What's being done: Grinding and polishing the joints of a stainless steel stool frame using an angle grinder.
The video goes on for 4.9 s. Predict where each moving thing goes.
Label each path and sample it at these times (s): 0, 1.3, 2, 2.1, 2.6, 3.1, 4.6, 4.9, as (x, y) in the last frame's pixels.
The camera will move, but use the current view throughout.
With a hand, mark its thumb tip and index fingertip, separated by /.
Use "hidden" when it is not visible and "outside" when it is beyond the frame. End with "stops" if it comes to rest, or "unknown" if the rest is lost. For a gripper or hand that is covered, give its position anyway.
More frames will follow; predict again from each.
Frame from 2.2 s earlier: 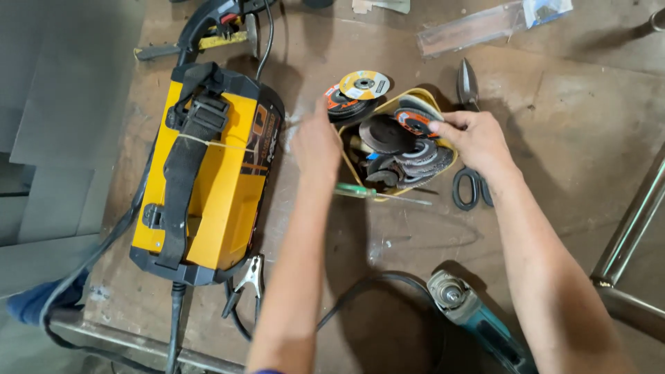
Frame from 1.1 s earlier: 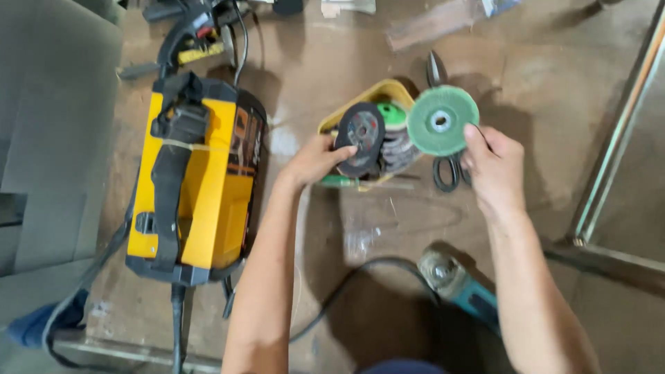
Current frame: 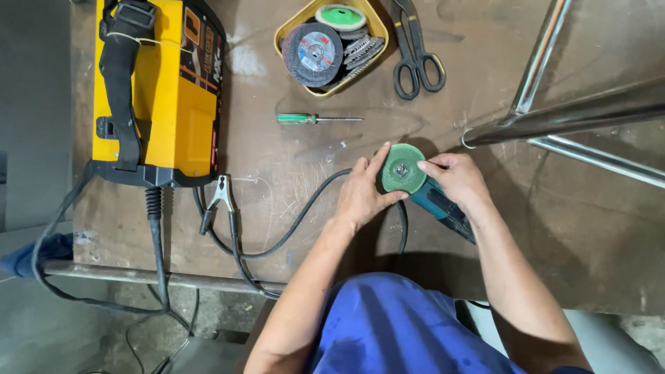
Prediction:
teal angle grinder: (439, 204) (420, 204) (421, 198) (420, 198) (424, 194) (426, 189) (486, 210) (445, 189)
green polishing disc with beige back: (402, 169) (401, 168) (402, 166) (402, 166) (401, 167) (396, 168) (421, 179) (392, 160)
small metal lock nut: hidden (401, 168) (402, 166) (401, 166) (399, 167) (395, 170) (421, 179) (391, 160)
left hand: (405, 200)/(385, 143) (407, 200)/(387, 140) (405, 197)/(385, 139) (405, 197)/(385, 140) (402, 196)/(384, 140) (398, 196)/(377, 146) (420, 202)/(392, 164) (408, 229)/(398, 222)
right hand: (420, 166)/(424, 167) (400, 180)/(400, 161) (398, 177)/(408, 162) (397, 178)/(410, 162) (399, 188)/(413, 164) (398, 186)/(410, 174) (447, 216)/(478, 184) (439, 208)/(447, 180)

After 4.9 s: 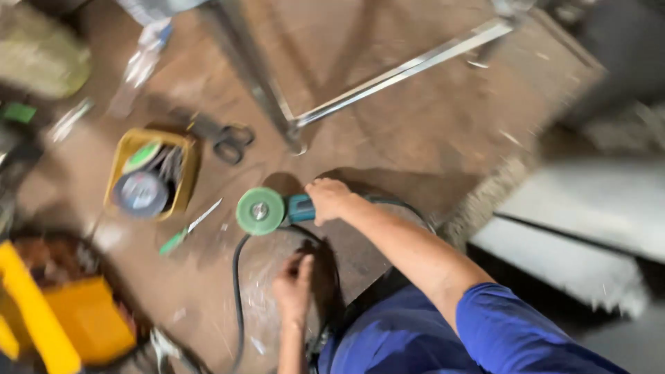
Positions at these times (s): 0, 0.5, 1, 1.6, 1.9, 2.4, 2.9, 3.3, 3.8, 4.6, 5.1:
teal angle grinder: (301, 209) (371, 201) (421, 163) (369, 147) (368, 146) (365, 146) (369, 146) (363, 146) stops
green polishing disc with beige back: (260, 211) (374, 156) (376, 82) (319, 105) (318, 109) (317, 109) (323, 107) (318, 109) (315, 111) stops
small metal lock nut: (259, 211) (376, 157) (372, 85) hidden hidden hidden hidden hidden hidden hidden hidden
left hand: (308, 255)/(301, 254) (398, 251)/(391, 228) (387, 187)/(441, 195) (336, 143)/(362, 138) (332, 139)/(361, 142) (327, 140)/(361, 144) (331, 140)/(362, 143) (326, 141)/(361, 145) (323, 141)/(359, 144) (319, 142)/(354, 148) (319, 135)/(352, 139)
right hand: (321, 221)/(314, 196) (363, 227)/(363, 183) (429, 170)/(378, 134) (348, 145)/(360, 120) (346, 144)/(363, 114) (342, 145)/(362, 112) (345, 147)/(368, 114) (341, 146)/(364, 112) (336, 145)/(357, 109) (334, 146)/(354, 112) (342, 141)/(358, 117)

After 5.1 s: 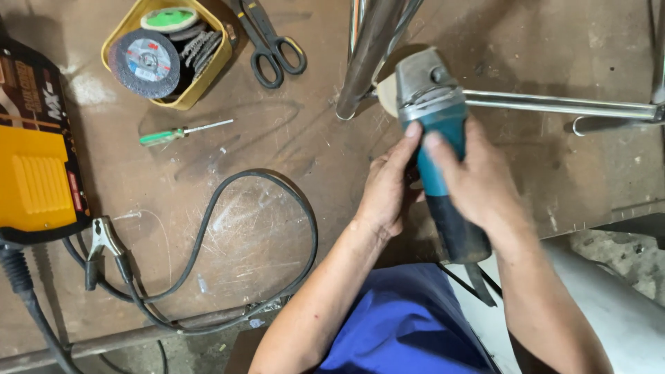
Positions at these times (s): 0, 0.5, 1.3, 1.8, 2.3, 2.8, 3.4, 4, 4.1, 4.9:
teal angle grinder: (443, 151) (438, 151) (436, 150) (442, 165) (439, 169) (437, 170) (441, 163) (446, 164) (444, 164) (433, 161)
green polishing disc with beige back: (408, 85) (406, 89) (401, 87) (413, 92) (412, 95) (407, 96) (408, 97) (415, 95) (414, 95) (406, 103)
left hand: (411, 122)/(436, 138) (407, 129)/(434, 143) (405, 132)/(429, 139) (418, 146)/(434, 157) (417, 150)/(432, 163) (414, 151)/(431, 164) (413, 141)/(436, 153) (418, 142)/(439, 156) (418, 141)/(439, 154) (404, 140)/(429, 163)
right hand: (429, 138)/(451, 114) (427, 136)/(447, 109) (423, 141)/(443, 111) (429, 160)/(453, 120) (425, 163)/(451, 120) (423, 164)/(450, 122) (427, 152)/(447, 119) (432, 152)/(451, 125) (432, 152)/(453, 122) (423, 148)/(443, 117)

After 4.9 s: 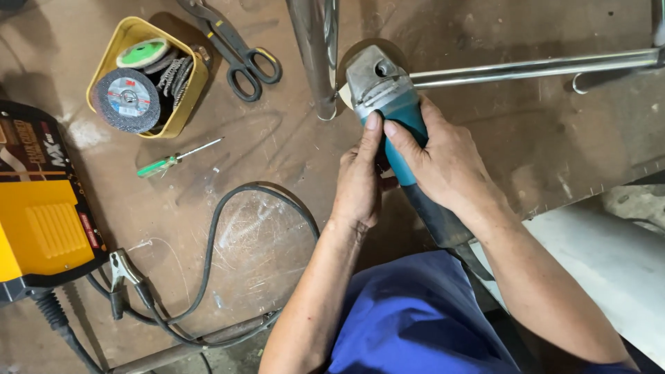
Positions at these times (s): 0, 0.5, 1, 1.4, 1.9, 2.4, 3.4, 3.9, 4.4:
teal angle grinder: (405, 140) (405, 141) (405, 136) (421, 146) (419, 149) (421, 152) (423, 156) (425, 147) (426, 187)
green polishing disc with beige back: (371, 81) (370, 85) (371, 87) (382, 81) (381, 85) (382, 92) (379, 101) (367, 99) (390, 114)
left hand: (370, 119)/(404, 143) (368, 116)/(403, 138) (365, 114)/(404, 126) (387, 123)/(419, 137) (389, 125)/(419, 144) (389, 125)/(421, 145) (390, 118)/(419, 147) (383, 106)/(416, 135) (399, 168)/(421, 172)
right hand: (390, 127)/(415, 93) (387, 122)/(412, 99) (382, 118)/(412, 95) (403, 137)/(427, 104) (403, 137)/(427, 103) (408, 137)/(426, 116) (412, 128)/(426, 118) (404, 107)/(422, 126) (413, 183)/(435, 147)

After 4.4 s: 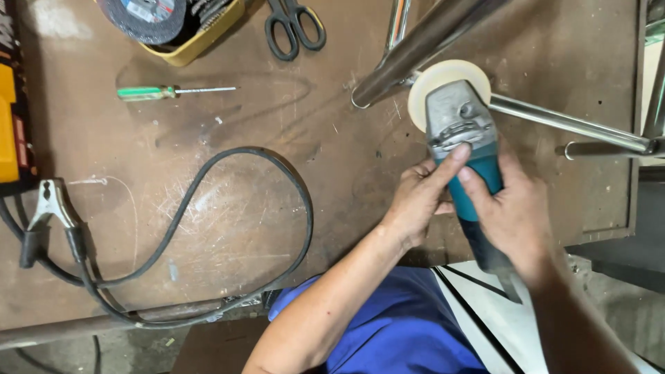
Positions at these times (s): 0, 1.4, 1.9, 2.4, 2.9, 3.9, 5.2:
teal angle grinder: (476, 177) (466, 176) (467, 180) (459, 187) (467, 176) (457, 168) (474, 147)
green polishing disc with beige back: (449, 97) (443, 98) (437, 104) (438, 123) (454, 105) (451, 88) (476, 76)
stainless steel stool frame: (503, 104) (503, 104) (503, 104) outside (549, 41) stops
left hand: (458, 152)/(467, 162) (449, 158)/(461, 166) (425, 149)/(414, 172) outside (444, 122)/(413, 108) (488, 172)/(454, 148) (464, 144)/(458, 149)
right hand: (463, 171)/(489, 137) (453, 175)/(485, 128) (469, 169)/(468, 155) (479, 165)/(446, 174) (490, 153)/(452, 160) (465, 157)/(432, 160) (470, 150)/(499, 120)

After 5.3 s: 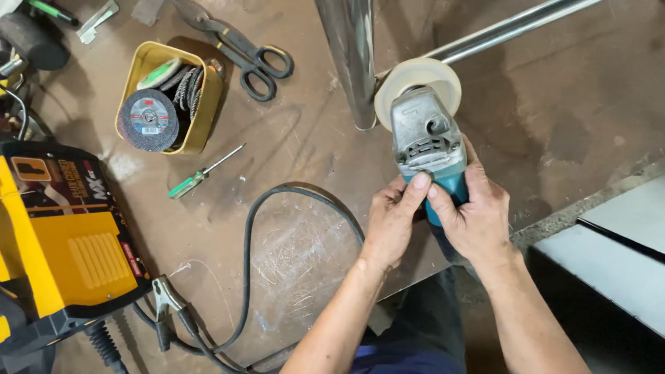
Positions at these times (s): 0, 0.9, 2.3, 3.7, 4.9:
teal angle grinder: (439, 177) (432, 184) (438, 203) (441, 210) (432, 211)
green polishing disc with beige back: (418, 96) (416, 98) (409, 122) (380, 143) (371, 145)
left hand: (421, 178)/(436, 172) (413, 189)/(431, 182) (415, 209)/(424, 195) (462, 218)/(426, 195) (442, 222)/(415, 200)
right hand: (427, 183)/(462, 135) (417, 194)/(465, 141) (431, 204)/(449, 166) (456, 179)/(423, 200) (451, 178)/(419, 203)

